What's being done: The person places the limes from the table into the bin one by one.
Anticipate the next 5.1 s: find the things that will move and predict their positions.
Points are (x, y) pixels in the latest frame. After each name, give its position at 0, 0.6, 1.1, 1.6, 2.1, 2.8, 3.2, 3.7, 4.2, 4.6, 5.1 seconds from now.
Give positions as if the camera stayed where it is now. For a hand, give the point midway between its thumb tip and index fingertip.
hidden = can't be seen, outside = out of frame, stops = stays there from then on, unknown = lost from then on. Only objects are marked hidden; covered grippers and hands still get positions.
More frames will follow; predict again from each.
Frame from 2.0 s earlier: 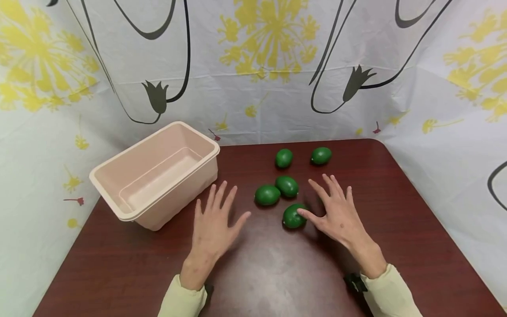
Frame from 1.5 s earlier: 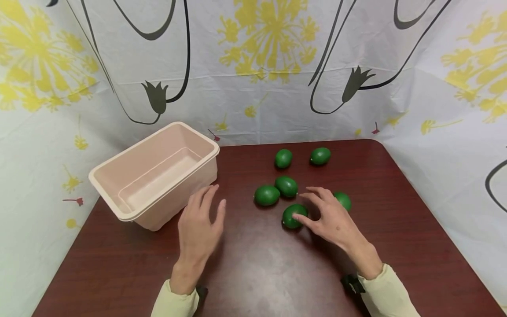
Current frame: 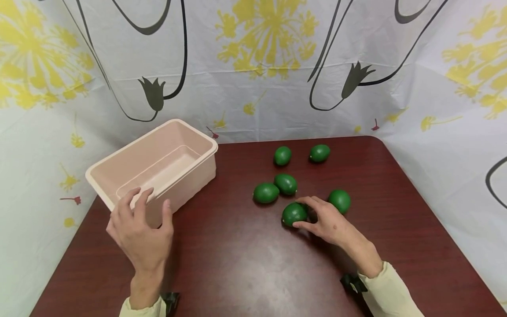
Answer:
green lime: (295, 215) (295, 215) (293, 210) (291, 207) (287, 205) (277, 199) (272, 198) (267, 197) (260, 196) (256, 196) (249, 194)
left hand: (164, 195) (148, 197) (143, 201) (132, 201) stops
right hand: (299, 214) (299, 214) (299, 209) (296, 207) (293, 205) (284, 199) (279, 199) (273, 200) (265, 198) (261, 198) (255, 195)

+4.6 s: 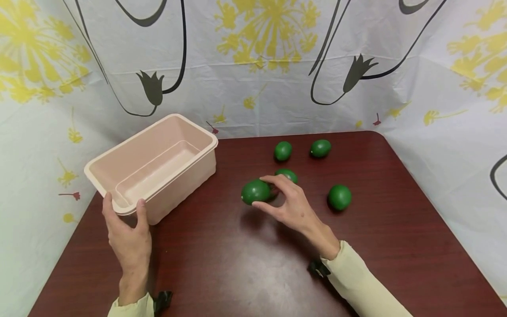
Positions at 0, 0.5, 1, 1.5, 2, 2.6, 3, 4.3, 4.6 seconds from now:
green lime: (256, 192) (249, 190) (243, 188) (237, 187) (231, 184) (222, 178) (219, 176) (203, 171) (198, 170)
right hand: (262, 194) (255, 191) (249, 189) (244, 189) (237, 186) (229, 180) (225, 177) (210, 171) (205, 171)

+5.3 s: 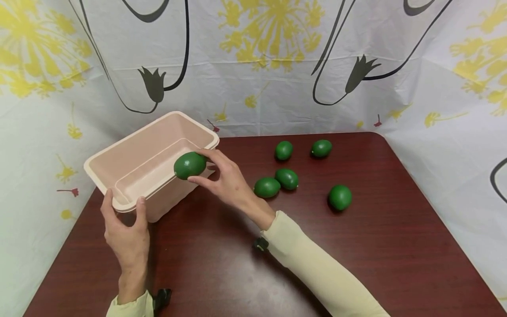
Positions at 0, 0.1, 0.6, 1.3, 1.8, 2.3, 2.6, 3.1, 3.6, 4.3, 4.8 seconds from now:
green lime: (190, 166) (188, 166) (186, 164) (177, 160) (175, 157) (181, 167) hidden hidden hidden hidden hidden
right hand: (196, 166) (195, 165) (192, 164) (183, 158) (185, 158) (189, 168) (196, 169) (226, 167) (246, 173) (261, 180) (265, 182)

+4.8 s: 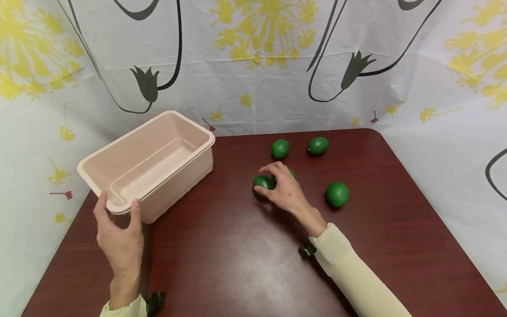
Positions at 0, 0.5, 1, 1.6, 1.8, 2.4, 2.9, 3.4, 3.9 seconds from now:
green lime: (264, 186) (264, 186) (265, 187) (264, 187) (263, 189) (261, 190) (256, 186) (248, 180) (240, 174)
right hand: (262, 180) (264, 183) (265, 187) (265, 187) (264, 189) (261, 190) (256, 186) (248, 180) (240, 175)

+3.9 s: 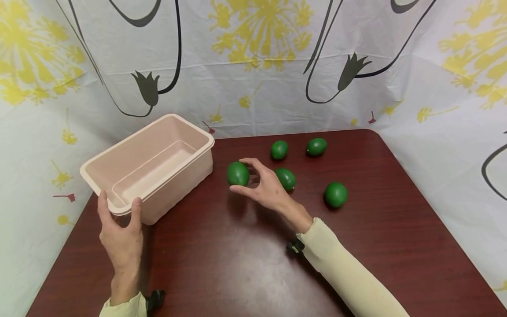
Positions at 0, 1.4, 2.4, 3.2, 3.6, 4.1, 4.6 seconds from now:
green lime: (238, 174) (218, 172) (202, 173) (199, 172) (196, 171) (190, 168) (189, 165)
right hand: (239, 175) (219, 173) (204, 175) (200, 175) (197, 173) (194, 171) (192, 166)

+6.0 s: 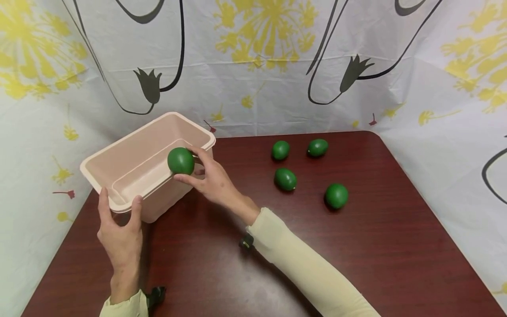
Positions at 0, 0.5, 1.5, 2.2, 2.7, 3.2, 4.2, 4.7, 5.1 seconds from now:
green lime: (181, 162) (177, 160) (148, 186) (148, 186) (148, 186) (148, 186) (148, 186) hidden hidden
right hand: (183, 162) (178, 160) (181, 157) (196, 166) (222, 165) (241, 168) (270, 169) (279, 172) (286, 174)

